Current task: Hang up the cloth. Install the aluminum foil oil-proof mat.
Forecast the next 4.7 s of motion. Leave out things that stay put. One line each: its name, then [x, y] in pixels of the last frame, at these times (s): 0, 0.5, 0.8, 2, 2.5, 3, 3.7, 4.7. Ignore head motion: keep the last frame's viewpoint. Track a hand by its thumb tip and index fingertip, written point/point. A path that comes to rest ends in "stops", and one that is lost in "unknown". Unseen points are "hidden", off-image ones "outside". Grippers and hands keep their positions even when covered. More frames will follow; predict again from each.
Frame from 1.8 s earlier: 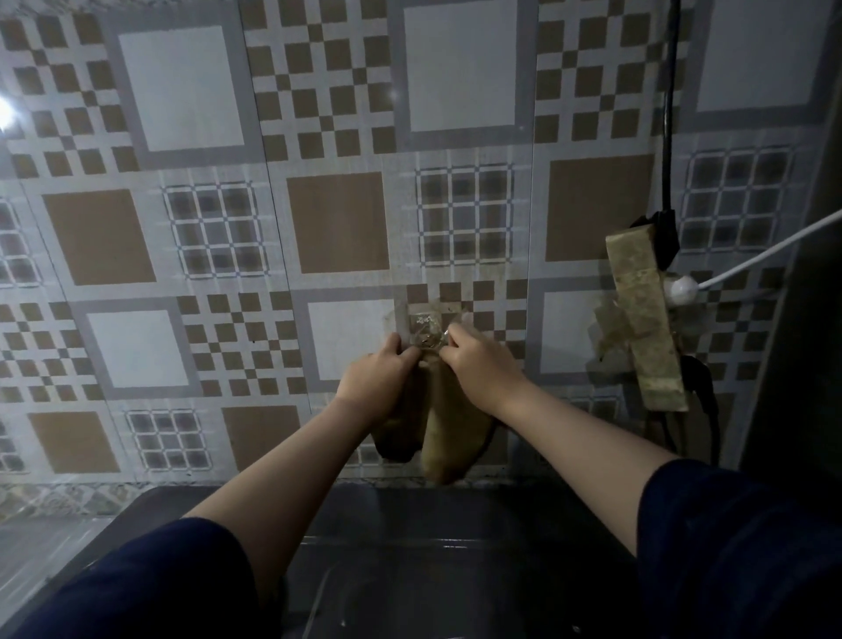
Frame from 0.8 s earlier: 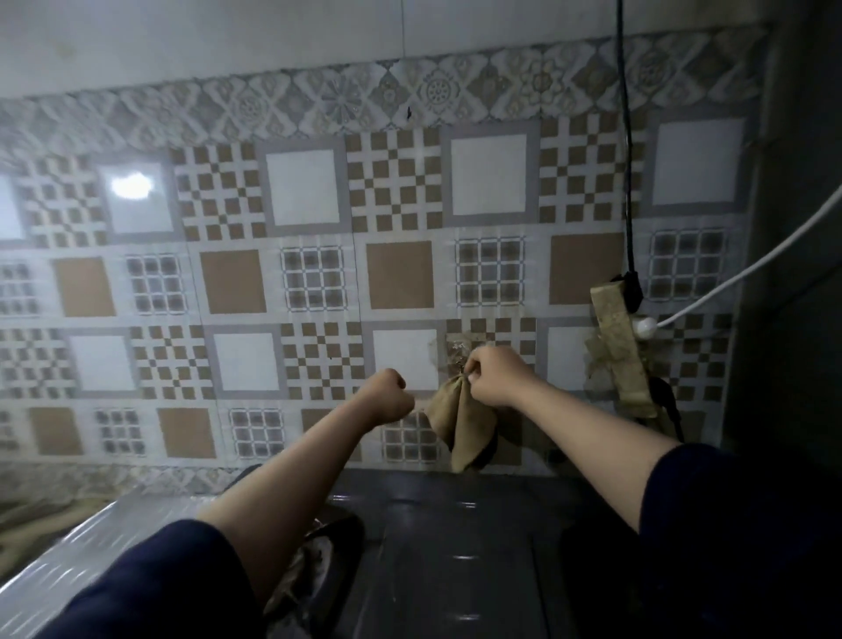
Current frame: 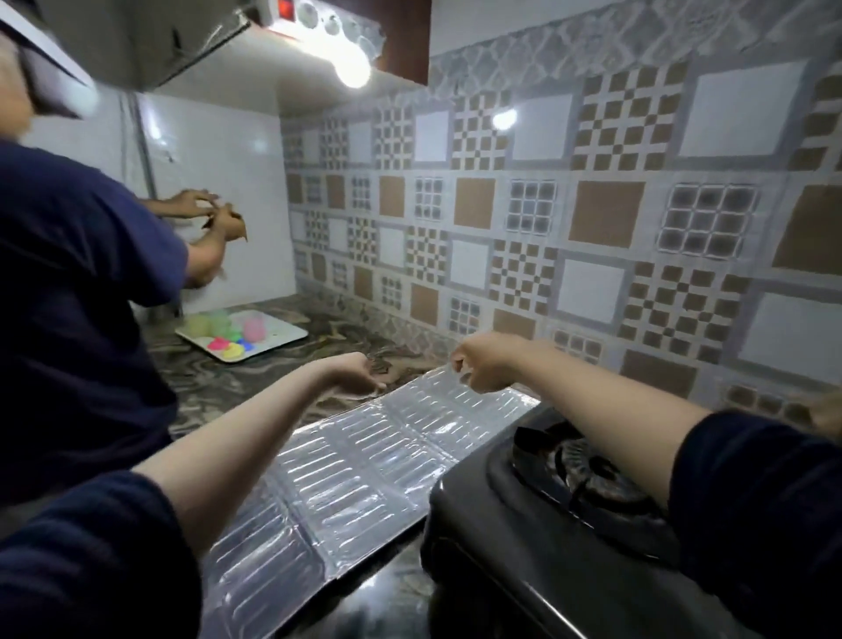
folding aluminum foil splatter guard: [362, 472] [322, 498] [325, 496] [301, 412] [335, 314] [416, 283] [564, 308] [642, 346]
left hand: [384, 390]/[365, 399] [240, 476]/[213, 466] [235, 481]/[211, 467] [177, 379]/[175, 381] [227, 288]/[222, 285] [317, 278]/[316, 253] [442, 307]/[454, 293] [496, 322]/[507, 318]
right hand: [467, 374]/[460, 372] [322, 428]/[317, 415] [309, 433]/[299, 421] [327, 331]/[334, 330] [342, 256]/[354, 264] [417, 211]/[429, 218] [550, 239]/[564, 252] [669, 277]/[678, 290]

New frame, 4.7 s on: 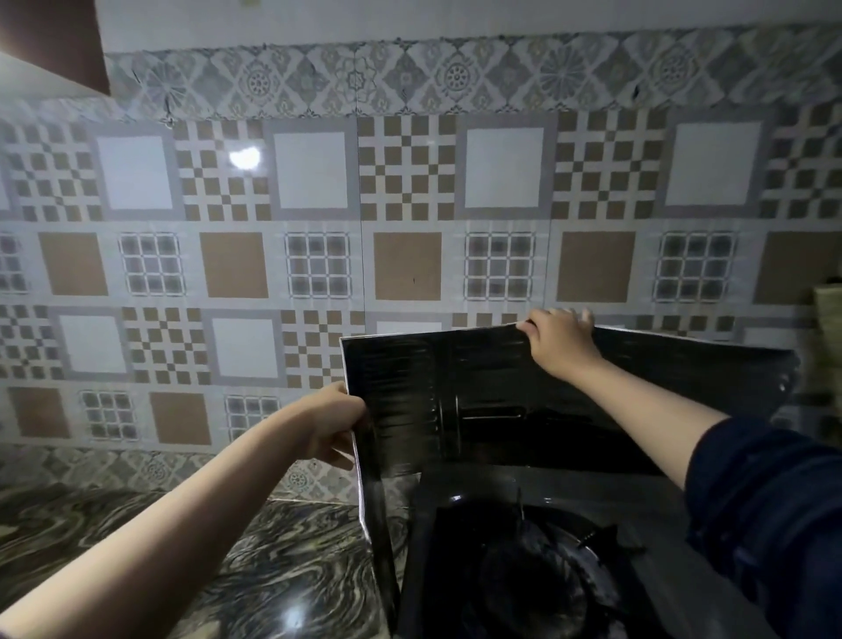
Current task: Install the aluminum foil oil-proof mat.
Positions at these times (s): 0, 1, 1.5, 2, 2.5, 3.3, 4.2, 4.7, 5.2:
folding aluminum foil splatter guard: [539, 406] [563, 414] [555, 420] [576, 415] [568, 408] [563, 398] [557, 399] [514, 436] [492, 448]
left hand: [362, 424]/[374, 414] [413, 435]/[414, 434] [419, 423]/[415, 430] [427, 442]/[429, 456] [425, 430]/[424, 436] [421, 438]/[430, 446] [431, 451]/[448, 452] [418, 401]/[422, 443] [429, 465]/[442, 482]
right hand: [525, 320]/[531, 330] [570, 366]/[564, 375] [575, 373]/[567, 373] [496, 374]/[486, 351] [489, 406]/[467, 359] [481, 370]/[469, 365] [411, 394]/[391, 395] [410, 402]/[391, 402] [414, 411]/[404, 391]

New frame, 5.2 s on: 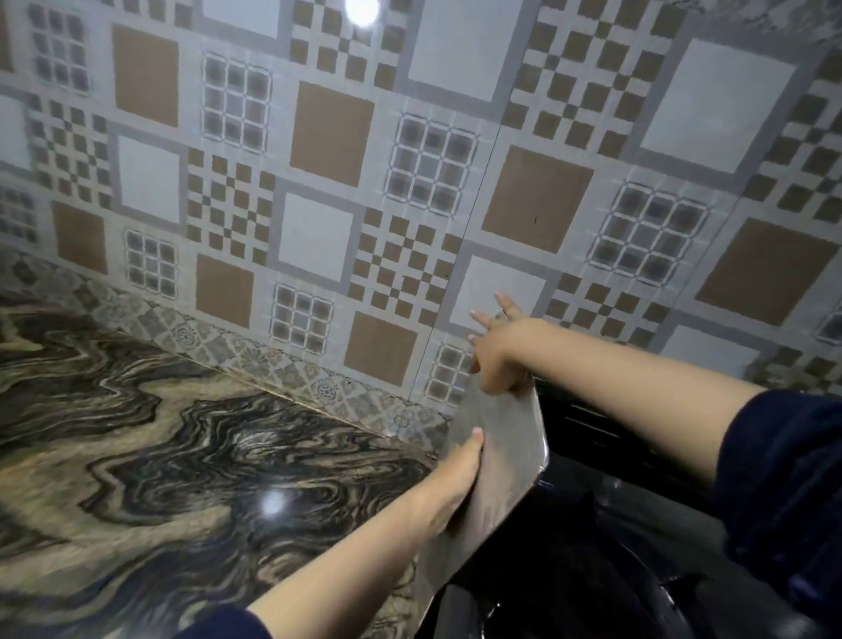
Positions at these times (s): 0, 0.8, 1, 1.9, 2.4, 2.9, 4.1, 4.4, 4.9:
folding aluminum foil splatter guard: [559, 435] [551, 446] [554, 451] [525, 434] [524, 415] [527, 420] [511, 413] [525, 432] [528, 441]
left hand: [480, 428]/[478, 446] [473, 422]/[478, 440] [470, 432]/[496, 442] [442, 434]/[447, 439] [450, 430]/[468, 443] [475, 454]/[495, 458] [471, 426]/[485, 442] [464, 432]/[460, 459] [469, 417]/[450, 437]
right hand: [493, 371]/[478, 344] [482, 404]/[473, 387] [489, 418]/[495, 405] [463, 399]/[463, 379] [459, 393]/[460, 371] [506, 342]/[510, 348] [485, 319]/[477, 309] [505, 346]/[492, 324] [507, 359]/[483, 335]

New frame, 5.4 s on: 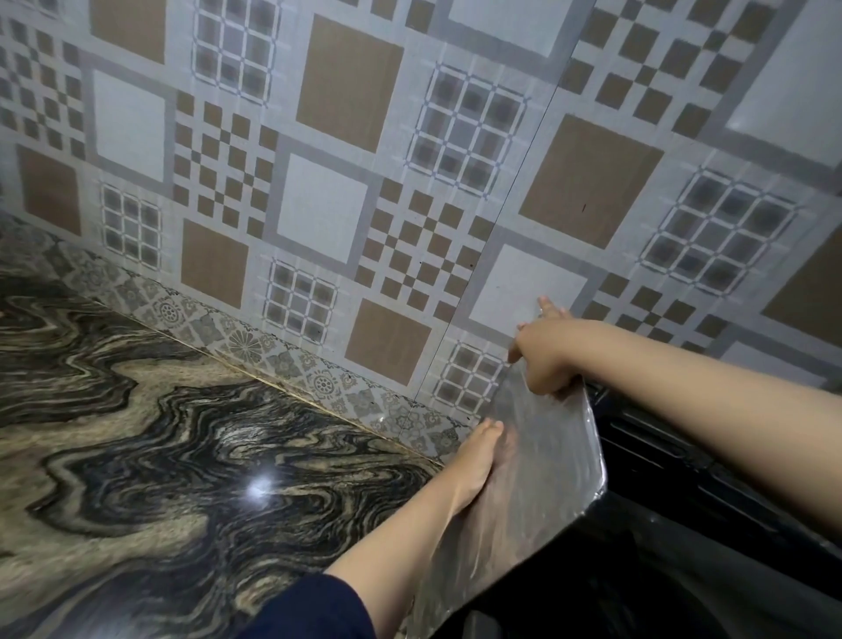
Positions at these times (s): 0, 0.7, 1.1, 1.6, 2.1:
folding aluminum foil splatter guard: [559, 461] [556, 463] [549, 463] [557, 419] [601, 411]
left hand: [505, 415]/[494, 422] [483, 440]/[505, 447] [468, 452]/[496, 480] [455, 417]/[455, 426] [509, 364]/[496, 371]
right hand: [551, 366]/[516, 344] [550, 358]/[511, 339] [547, 368]/[515, 352] [491, 340]/[504, 329] [517, 320]/[531, 289]

